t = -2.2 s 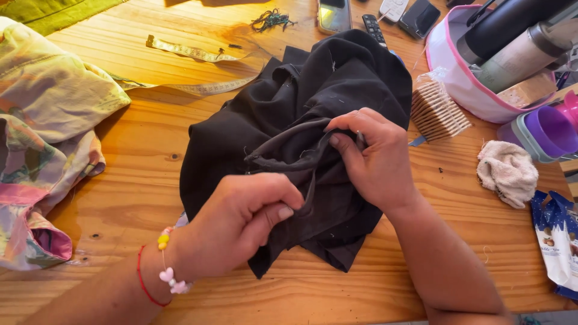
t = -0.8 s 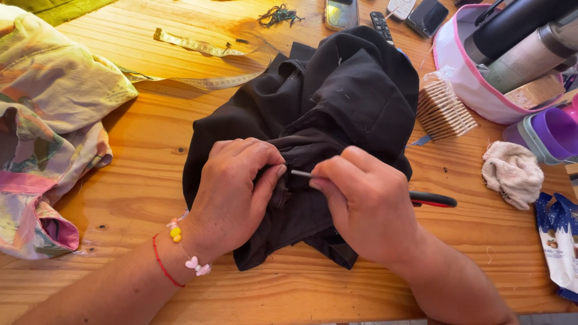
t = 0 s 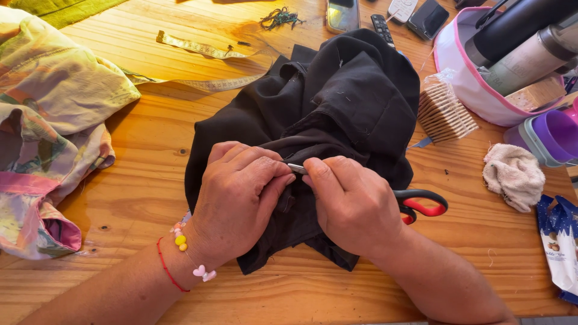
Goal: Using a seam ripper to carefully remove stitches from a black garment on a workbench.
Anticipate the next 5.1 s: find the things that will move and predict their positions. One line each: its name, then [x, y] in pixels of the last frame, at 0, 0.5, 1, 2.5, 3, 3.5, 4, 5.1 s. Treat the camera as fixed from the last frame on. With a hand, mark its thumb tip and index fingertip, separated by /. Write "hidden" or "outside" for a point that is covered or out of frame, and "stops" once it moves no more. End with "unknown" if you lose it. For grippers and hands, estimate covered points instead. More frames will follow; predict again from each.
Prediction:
black garment: [307, 142] [309, 143] [307, 146] [307, 141] [316, 126] [317, 134] [313, 133] [311, 133]
scissors with red and black handles: [397, 199] [379, 163] [365, 136] [399, 193] [403, 181] [400, 182] [400, 184] [390, 188]
left hand: [290, 172]/[285, 176] [274, 165]/[285, 179] [293, 174]/[279, 170] [281, 165]/[281, 164] [275, 157]/[272, 158] [277, 157]/[275, 159] [277, 159]/[276, 159] [280, 166]/[281, 165]
right hand: [310, 173]/[309, 164] [339, 133]/[340, 131] [341, 132]/[336, 133] [312, 163]/[333, 178] [341, 164]/[308, 137] [311, 169]/[321, 180] [315, 161]/[313, 164] [307, 166]/[310, 161]

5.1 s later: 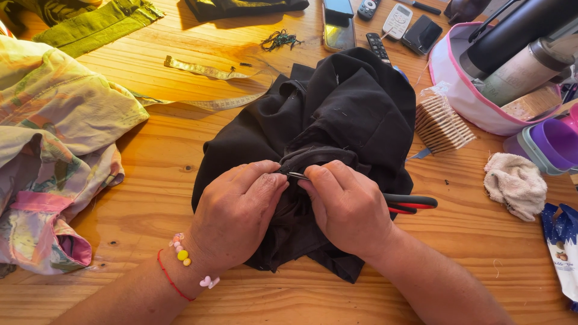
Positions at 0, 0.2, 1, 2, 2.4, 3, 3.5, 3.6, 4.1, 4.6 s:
black garment: [309, 149] [309, 149] [313, 155] [308, 153] [306, 153] [310, 161] [307, 160] [307, 160] [309, 160] [319, 151]
scissors with red and black handles: [387, 200] [387, 201] [344, 157] [336, 169] [335, 175] [361, 153] [355, 155] [354, 156] [351, 156] [340, 172]
left hand: [280, 181]/[281, 180] [282, 183]/[282, 184] [266, 173]/[268, 179] [270, 173]/[276, 180] [275, 180]/[280, 182] [218, 155]/[225, 134] [217, 123]/[224, 130] [215, 121]/[223, 130] [222, 133]/[200, 96] [312, 165]/[309, 175]
right hand: [306, 181]/[309, 175] [307, 179]/[306, 170] [320, 153]/[321, 157] [311, 164]/[307, 167] [306, 173]/[309, 174] [335, 164]/[333, 162] [332, 169]/[335, 168] [335, 168]/[331, 168] [324, 165]/[326, 170] [314, 181]/[323, 189]

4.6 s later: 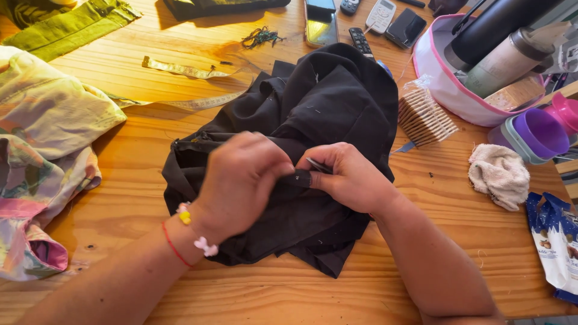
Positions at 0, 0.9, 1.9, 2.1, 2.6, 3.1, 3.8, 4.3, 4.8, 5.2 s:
black garment: [296, 147] [288, 152] [287, 158] [285, 156] [281, 162] [282, 162] [283, 151] [277, 152] stops
scissors with red and black handles: [320, 167] [317, 167] [312, 168] [310, 170] [320, 168] [328, 165] [314, 177] [309, 176] stops
left hand: [288, 160]/[285, 170] [268, 155]/[269, 175] [234, 136]/[244, 152] [274, 181]/[274, 183] [180, 112]/[159, 144] [179, 144]/[191, 137] [282, 187]/[269, 200] [271, 188]/[276, 202] [272, 192]/[273, 206] [276, 191]/[278, 204]
right hand: [295, 177]/[303, 184] [294, 181]/[297, 185] [298, 181]/[297, 186] [297, 183]/[296, 189] [297, 187]/[305, 187] [309, 190]/[306, 181] [280, 187]/[287, 185] [283, 184]/[285, 187] [282, 186]/[283, 187] [286, 184]/[291, 188]

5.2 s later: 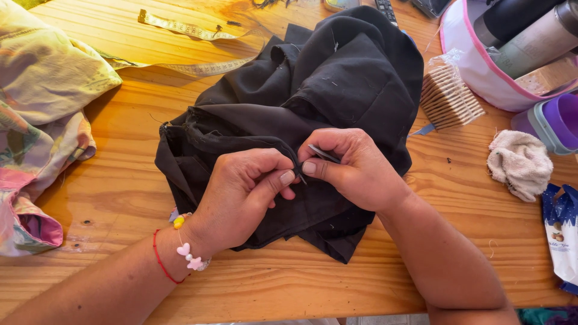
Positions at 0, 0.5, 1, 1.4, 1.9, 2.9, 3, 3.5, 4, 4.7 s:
scissors with red and black handles: [327, 155] [325, 149] [408, 176] [400, 178] [402, 181] [402, 191] [401, 191] [403, 183] [326, 163] [322, 161]
left hand: [290, 173]/[293, 188] [288, 166]/[292, 172] [285, 171]/[287, 183] [281, 168]/[282, 182] [281, 169]/[283, 183] [280, 172]/[283, 184] [280, 172]/[284, 183] [283, 171]/[281, 183] [285, 171]/[288, 180] [284, 176]/[289, 187]
right hand: [301, 165]/[306, 170] [298, 154]/[301, 157] [315, 173]/[311, 176] [312, 169]/[317, 170] [312, 170]/[307, 166] [335, 183]/[324, 189] [330, 183]/[320, 188] [326, 168]/[319, 173] [298, 171]/[298, 174] [308, 168]/[309, 178]

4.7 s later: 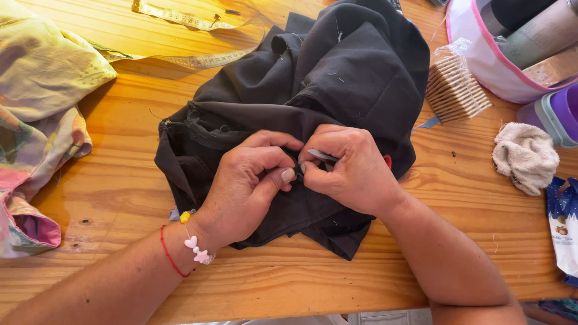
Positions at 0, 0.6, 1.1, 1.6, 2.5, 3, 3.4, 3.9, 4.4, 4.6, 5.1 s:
scissors with red and black handles: [325, 157] [334, 150] [429, 178] [423, 175] [420, 179] [420, 182] [421, 184] [414, 187] [420, 175] [418, 165] [412, 177]
right hand: [311, 164]/[312, 174] [311, 158]/[306, 162] [345, 151]/[329, 101] [337, 159]/[336, 166] [324, 161]/[329, 168] [320, 166]/[331, 173] [321, 166]/[333, 175] [325, 170]/[314, 169] [323, 149]/[310, 141] [329, 154]/[305, 148] [318, 163]/[325, 171]

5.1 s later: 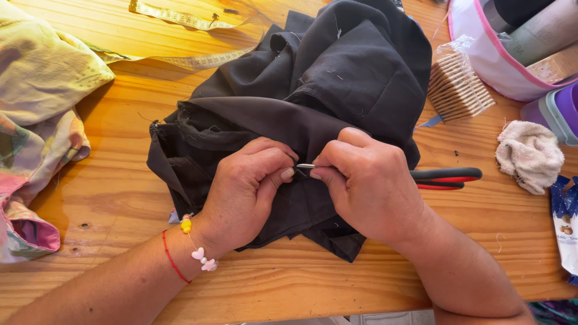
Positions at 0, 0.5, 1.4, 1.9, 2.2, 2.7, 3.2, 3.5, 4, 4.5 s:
scissors with red and black handles: [414, 178] [416, 178] [416, 177] [417, 178] [416, 181] [419, 183] [329, 162] [323, 165] [317, 171] [323, 163]
left hand: [285, 168]/[288, 181] [284, 167]/[288, 180] [282, 169]/[288, 180] [281, 170]/[288, 181] [282, 169]/[288, 185] [283, 170]/[290, 179] [288, 170]/[294, 180] [288, 173]/[295, 184] [293, 177]/[284, 178] [289, 174]/[288, 187]
right hand: [318, 164]/[326, 172] [315, 165]/[314, 165] [315, 167]/[310, 161] [316, 167]/[311, 164] [325, 169]/[309, 162] [330, 168]/[309, 161] [304, 165]/[299, 164] [302, 172]/[290, 155] [298, 169]/[304, 177] [303, 171]/[310, 178]

